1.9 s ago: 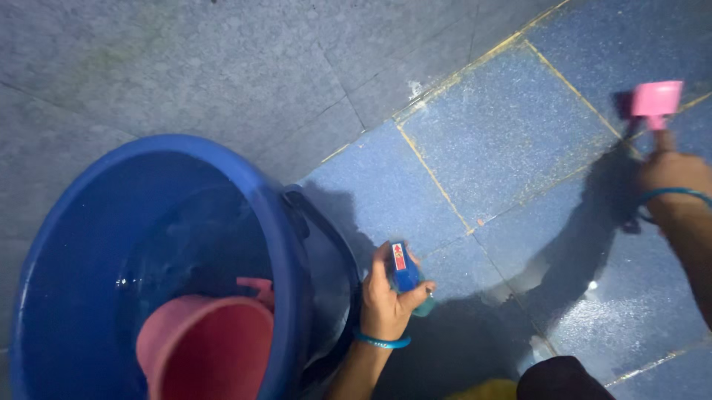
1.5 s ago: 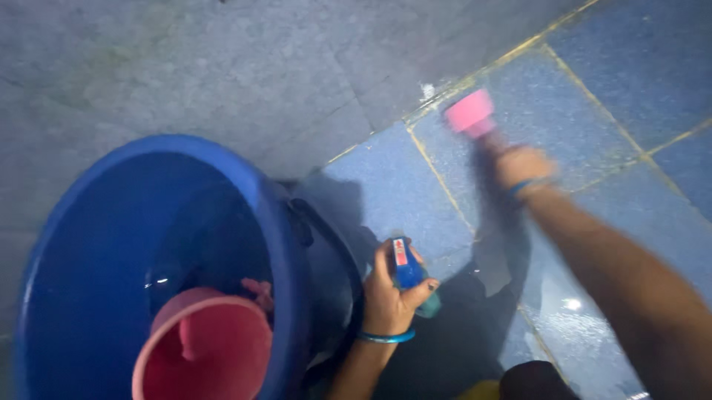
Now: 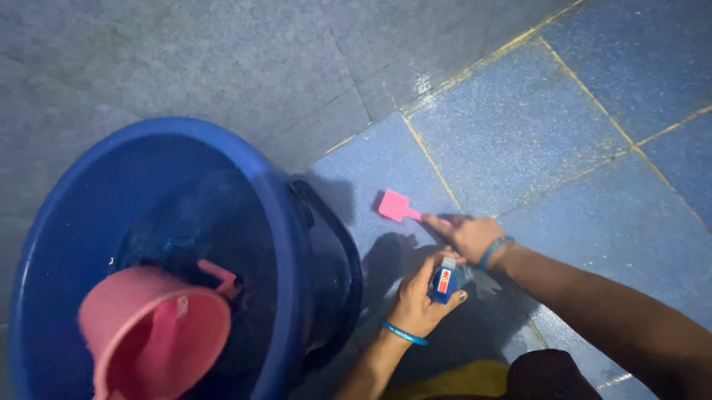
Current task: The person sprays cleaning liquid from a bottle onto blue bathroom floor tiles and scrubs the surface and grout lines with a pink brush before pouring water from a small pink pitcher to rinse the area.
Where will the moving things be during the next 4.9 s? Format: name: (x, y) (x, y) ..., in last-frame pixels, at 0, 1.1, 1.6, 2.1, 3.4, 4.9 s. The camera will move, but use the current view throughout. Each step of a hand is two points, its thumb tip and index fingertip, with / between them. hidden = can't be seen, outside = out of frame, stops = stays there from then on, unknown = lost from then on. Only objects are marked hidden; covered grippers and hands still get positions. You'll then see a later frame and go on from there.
blue spray bottle: (443, 286) (477, 267) (473, 296) (456, 292) (450, 280) (479, 244)
pink scrub brush: (414, 214) (503, 235) (507, 242) (588, 166) (477, 221) hidden
left hand: (465, 296)/(454, 258) (495, 289)/(470, 243) (493, 315)/(471, 266) (475, 308)/(460, 265) (467, 294)/(451, 255) (497, 264)/(485, 226)
right hand: (457, 224)/(431, 208) (556, 271)/(530, 244) (554, 273)/(524, 243) (604, 212)/(605, 204) (510, 257)/(496, 228) outside

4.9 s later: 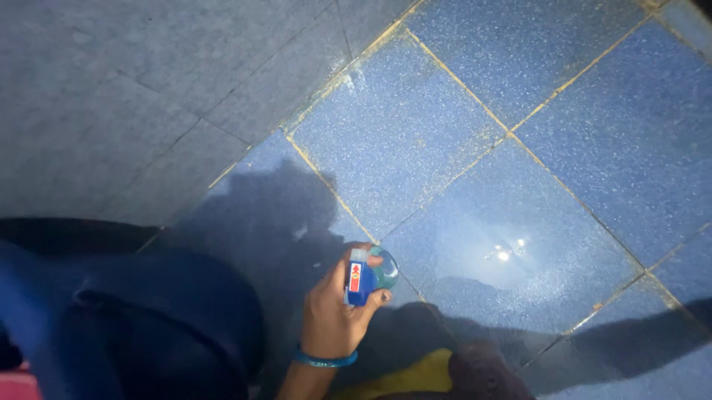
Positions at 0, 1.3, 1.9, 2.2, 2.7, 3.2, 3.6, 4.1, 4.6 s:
blue spray bottle: (367, 276) (367, 365) (432, 314) (433, 306) (529, 367) (580, 355) (523, 347) (484, 343) (472, 334)
pink scrub brush: hidden (439, 247) (580, 230) (550, 251) (587, 294) outside (480, 317) outside outside
left hand: (388, 294)/(371, 254) (393, 381)/(361, 324) (450, 336)/(438, 286) (457, 326)/(443, 281) (562, 399)/(546, 328) (612, 399)/(576, 327) (569, 370)/(538, 298) (530, 357)/(490, 290) (504, 341)/(486, 288)
right hand: (649, 169)/(663, 148) (481, 282)/(476, 263) (569, 276)/(573, 280) (563, 301)/(566, 261) (580, 348)/(584, 322) (682, 334)/(702, 316) (493, 329)/(488, 296) (680, 352)/(703, 334) outside

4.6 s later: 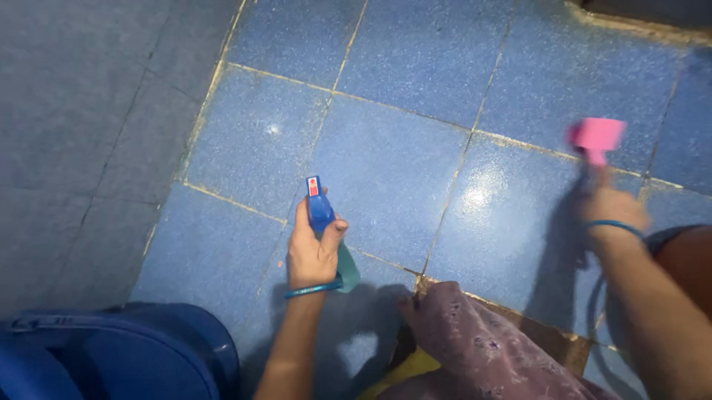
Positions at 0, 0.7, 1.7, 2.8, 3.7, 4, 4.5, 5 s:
blue spray bottle: (327, 228) (338, 228) (370, 212) (379, 225) (364, 237) (351, 240) (314, 328) (389, 306)
pink scrub brush: (597, 162) (593, 181) outside (485, 144) (604, 190) (540, 160) (625, 238) (541, 247)
left hand: (345, 218)/(323, 193) (357, 218)/(334, 192) (392, 204)/(364, 178) (400, 223)/(379, 191) (390, 239)/(362, 205) (372, 240)/(350, 209) (348, 330)/(310, 276) (418, 303)/(392, 257)
right hand: (573, 185)/(589, 171) (578, 206)/(596, 184) (684, 141)/outside (509, 164)/(508, 155) (585, 225)/(597, 218) (526, 204)/(537, 201) (601, 244)/(617, 234) (413, 285)/(407, 263)

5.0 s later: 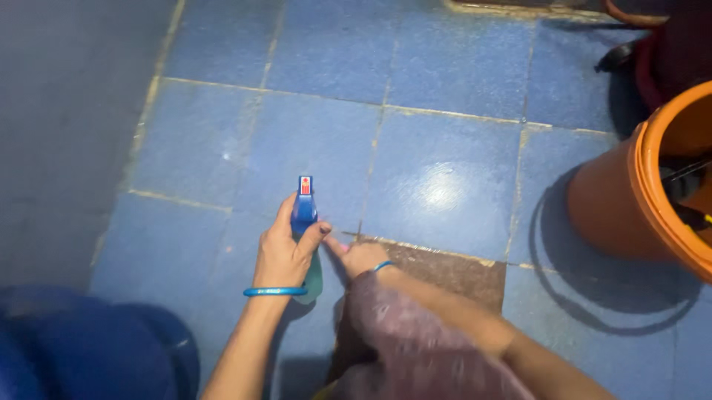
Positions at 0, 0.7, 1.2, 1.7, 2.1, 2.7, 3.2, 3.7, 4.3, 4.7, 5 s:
blue spray bottle: (306, 231) (422, 234) (450, 247) (424, 224) (397, 231) (464, 247) (462, 210) (478, 189) (541, 208) (551, 232) (539, 233)
pink scrub brush: (459, 193) (384, 221) (698, 335) (534, 219) (491, 244) (417, 217) (635, 299) outside outside outside (499, 247)
orange bucket: (656, 194) (656, 194) (656, 194) (550, 97) (449, 59) stops
left hand: (328, 222)/(305, 192) (447, 251)/(430, 217) (472, 269)/(456, 222) (454, 234)/(424, 193) (420, 243)/(395, 208) (494, 268)/(473, 234) (488, 226)/(459, 191) (504, 210)/(480, 170) (560, 234)/(542, 190) (568, 260)/(550, 213) (555, 258)/(539, 209)
right hand: (352, 242)/(346, 227) (429, 255)/(427, 245) (686, 341)/(698, 330) (556, 175)/(562, 167) (505, 272)/(501, 254) (454, 253)/(458, 241) (609, 321)/(619, 312) (690, 303)/(686, 314) (709, 293)/outside outside (526, 292)/(530, 271)

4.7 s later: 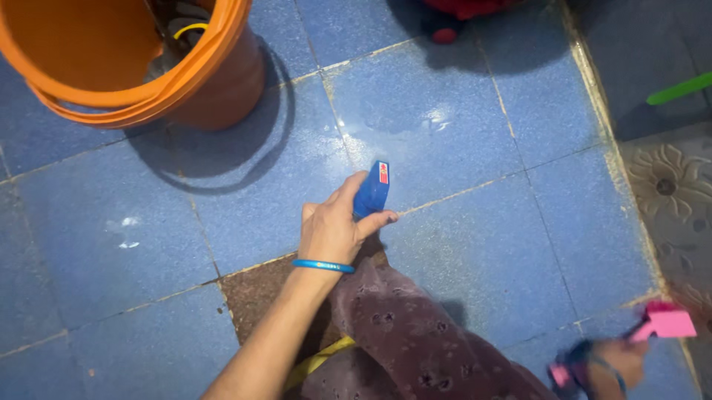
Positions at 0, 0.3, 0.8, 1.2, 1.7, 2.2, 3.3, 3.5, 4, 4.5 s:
blue spray bottle: (370, 196) (355, 206) (330, 225) (308, 219) (169, 306) outside outside outside outside outside
pink scrub brush: (639, 334) (375, 202) (643, 347) (545, 264) (371, 184) (207, 273) outside (144, 276) (160, 352) (207, 354)
left hand: (395, 218)/(364, 175) (379, 226)/(347, 180) (356, 240)/(324, 202) (338, 232)/(300, 194) (194, 303)/(146, 285) outside outside outside outside outside
right hand: (614, 317)/(638, 309) (416, 233)/(413, 210) (613, 301)/(617, 308) (527, 289)/(536, 288) (390, 218)/(380, 191) (250, 253)/(258, 243) (237, 360)/(238, 351) (172, 274)/(186, 261) (197, 323)/(164, 328) (231, 333)/(210, 331)

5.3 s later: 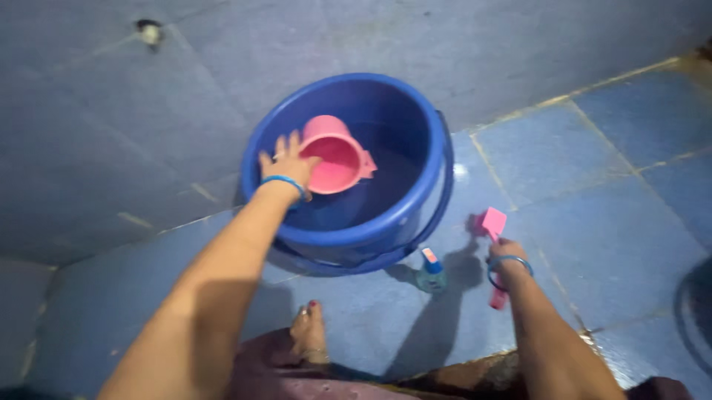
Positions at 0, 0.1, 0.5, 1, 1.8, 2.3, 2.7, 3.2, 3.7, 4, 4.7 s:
pink scrub brush: (495, 241) (500, 230) (508, 212) (515, 214) (527, 241) (517, 259) (511, 235) (495, 219) (544, 203) (514, 267) (575, 306)
small pink pitcher: (332, 158) (336, 154) (378, 157) (409, 161) (345, 100) (361, 201) (362, 209) (353, 151) (406, 103) (383, 95) (381, 108)
left hand: (308, 194)/(318, 158) (320, 194)/(327, 168) (362, 187)/(359, 169) (397, 143)/(398, 113) (309, 126)/(307, 88) (371, 220)/(390, 175) (360, 223)/(360, 198) (324, 174)/(312, 138) (382, 126)/(360, 87) (366, 115)/(344, 79) (376, 132)/(353, 90)
right hand: (493, 246)/(492, 243) (498, 236)/(497, 231) (511, 214)/(506, 214) (519, 216)/(511, 205) (528, 247)/(529, 236) (512, 263)/(512, 265) (512, 238)/(513, 235) (507, 221)/(499, 228) (555, 210)/(540, 209) (534, 274)/(542, 279) (552, 316)/(561, 303)

